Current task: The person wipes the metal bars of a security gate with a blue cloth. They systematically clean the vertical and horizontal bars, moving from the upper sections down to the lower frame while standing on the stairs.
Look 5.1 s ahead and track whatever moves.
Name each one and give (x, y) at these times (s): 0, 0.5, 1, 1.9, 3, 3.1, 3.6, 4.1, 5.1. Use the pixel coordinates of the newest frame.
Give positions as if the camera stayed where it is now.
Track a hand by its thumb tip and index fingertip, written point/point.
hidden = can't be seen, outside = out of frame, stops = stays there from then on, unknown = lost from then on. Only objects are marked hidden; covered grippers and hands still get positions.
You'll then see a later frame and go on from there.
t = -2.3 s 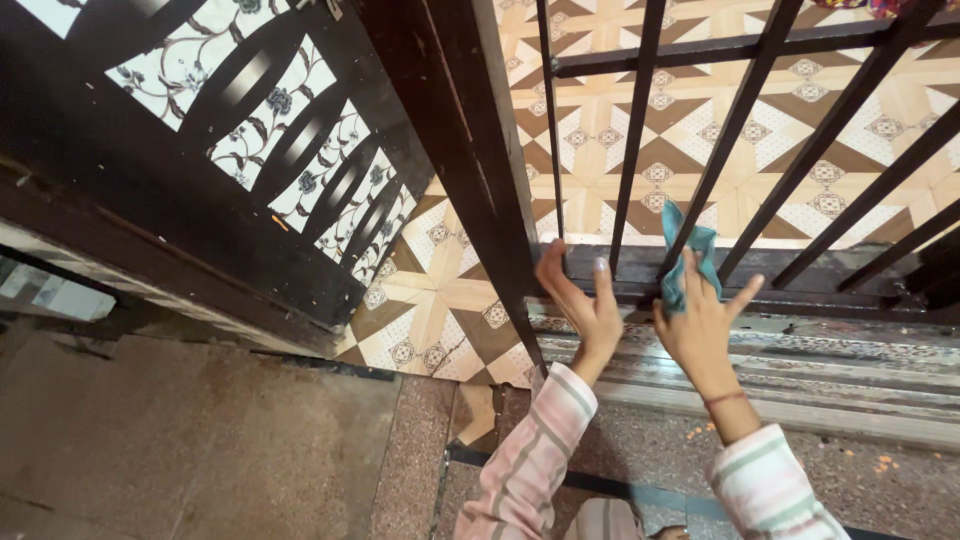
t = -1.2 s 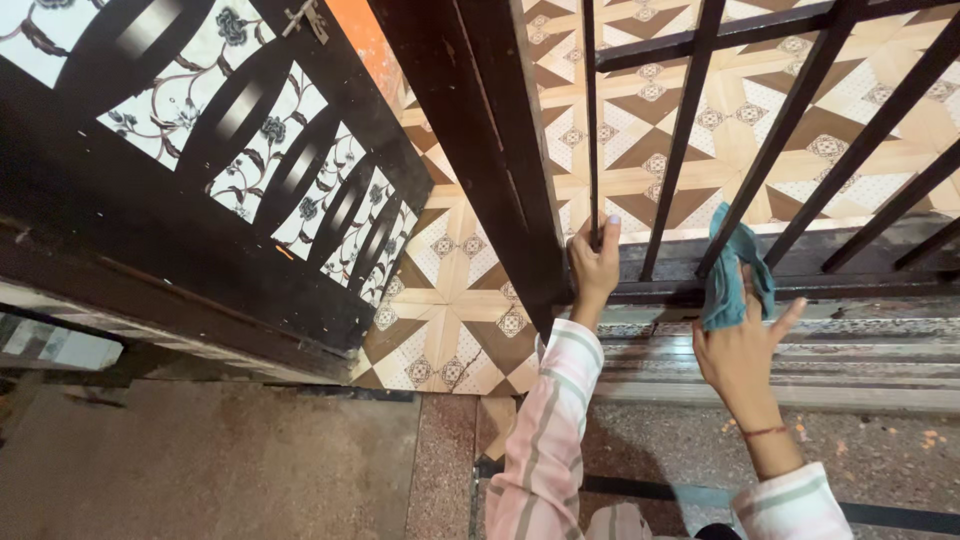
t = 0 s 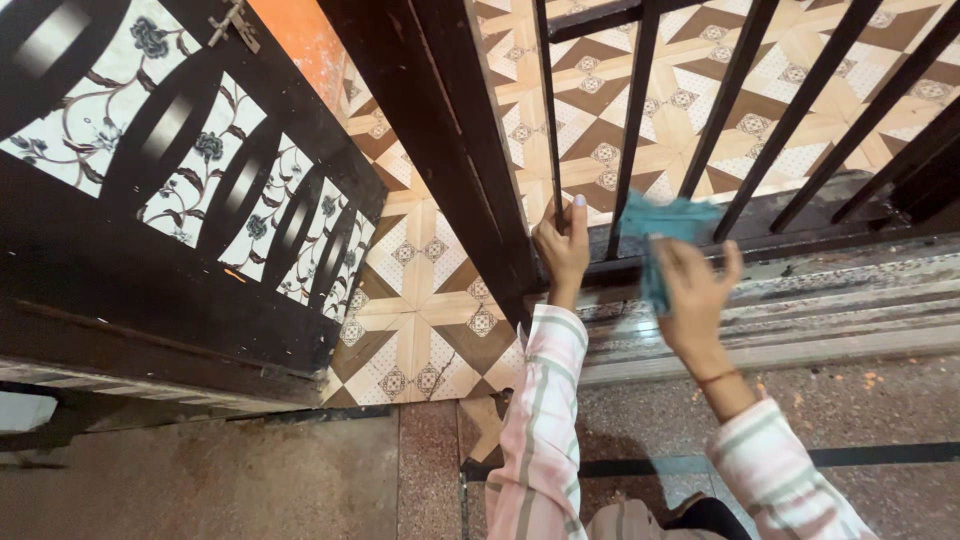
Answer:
blue cloth: (663, 237) (624, 227) (630, 228) (695, 264) (596, 238) (597, 238) (594, 256) (592, 280) (627, 325)
left hand: (578, 197)/(575, 220) (576, 202)/(575, 218) (579, 207)/(574, 222) (576, 215)/(576, 220) (573, 218)/(574, 224) (572, 217)/(574, 223) (570, 215)/(572, 221) (561, 289)/(544, 267) (595, 324)/(605, 318)
right hand: (677, 285)/(675, 245) (621, 269)/(615, 232) (617, 280)/(624, 235) (664, 302)/(672, 282) (587, 289)/(574, 246) (584, 286)/(576, 243) (589, 297)/(580, 265) (600, 330)/(589, 294) (695, 288)/(688, 289)

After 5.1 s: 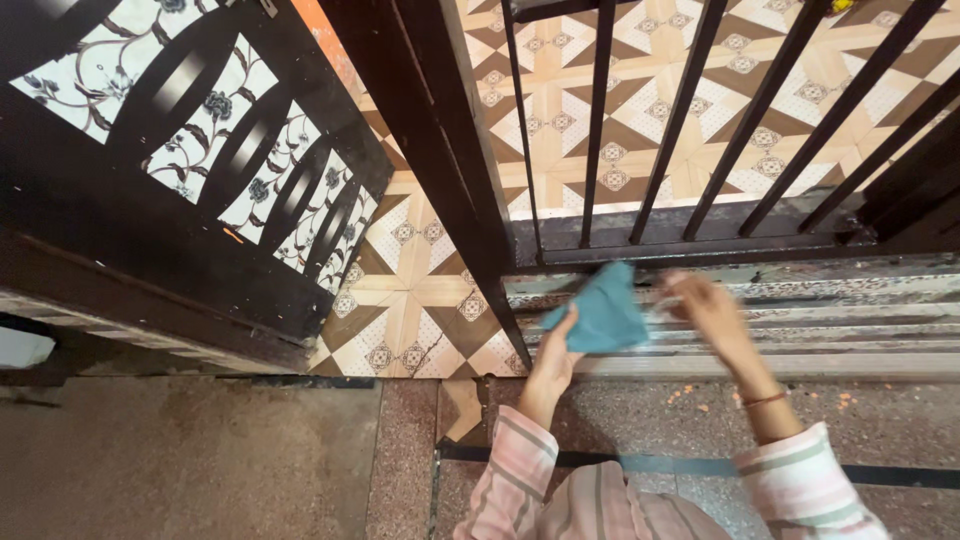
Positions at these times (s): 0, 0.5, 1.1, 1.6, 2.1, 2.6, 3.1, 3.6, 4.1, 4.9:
blue cloth: (605, 312) (604, 256) (578, 272) (577, 278) (649, 276) (714, 273) (785, 264) (767, 268) (790, 261) (635, 277)
left hand: (573, 307)/(585, 304) (602, 272)/(610, 265) (569, 289)/(571, 273) (579, 299)/(579, 285) (649, 297)/(649, 283) (731, 285)/(744, 283) (773, 268)/(785, 261) (741, 277)/(740, 263) (758, 289)/(746, 270) (644, 287)/(638, 276)
right hand: (672, 281)/(666, 282) (910, 50)/(876, 94) (894, 49)/(873, 106) (894, 74)/(878, 100) (955, 25)/outside (876, 22)/(878, 12) (865, 21)/(878, 12) (852, 33)/(864, 27) (851, 37)/(873, 25) (845, 46)/(858, 40)

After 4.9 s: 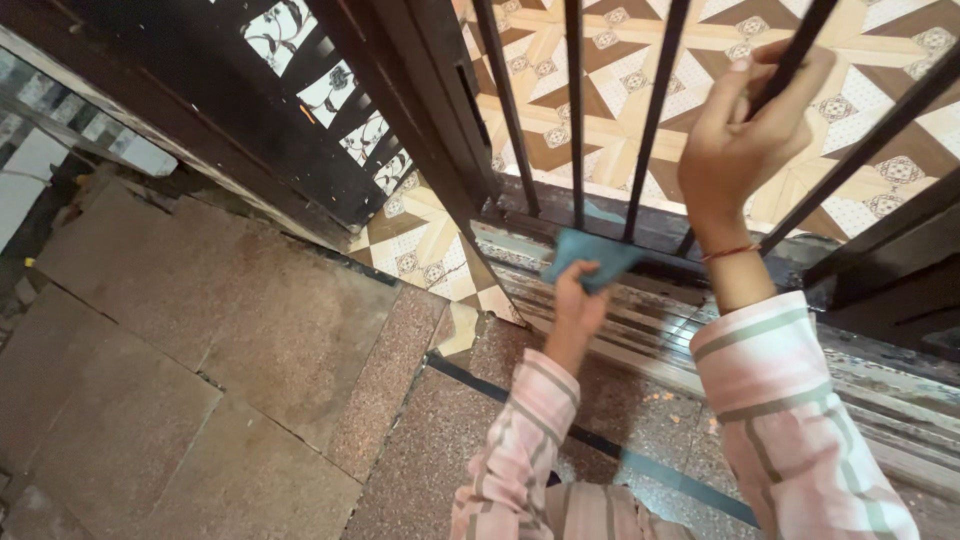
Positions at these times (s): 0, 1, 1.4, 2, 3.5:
blue cloth: (593, 256) (583, 251) (548, 232) (589, 242) (674, 292)
left hand: (597, 268)/(597, 257) (583, 265)/(584, 259) (568, 251)/(569, 249) (606, 271)/(600, 272) (667, 293)/(695, 276)
right hand: (753, 63)/(758, 59) (805, 100)/(780, 144) (810, 109)/(780, 156) (794, 89)/(799, 81) (750, 69)/(764, 66)

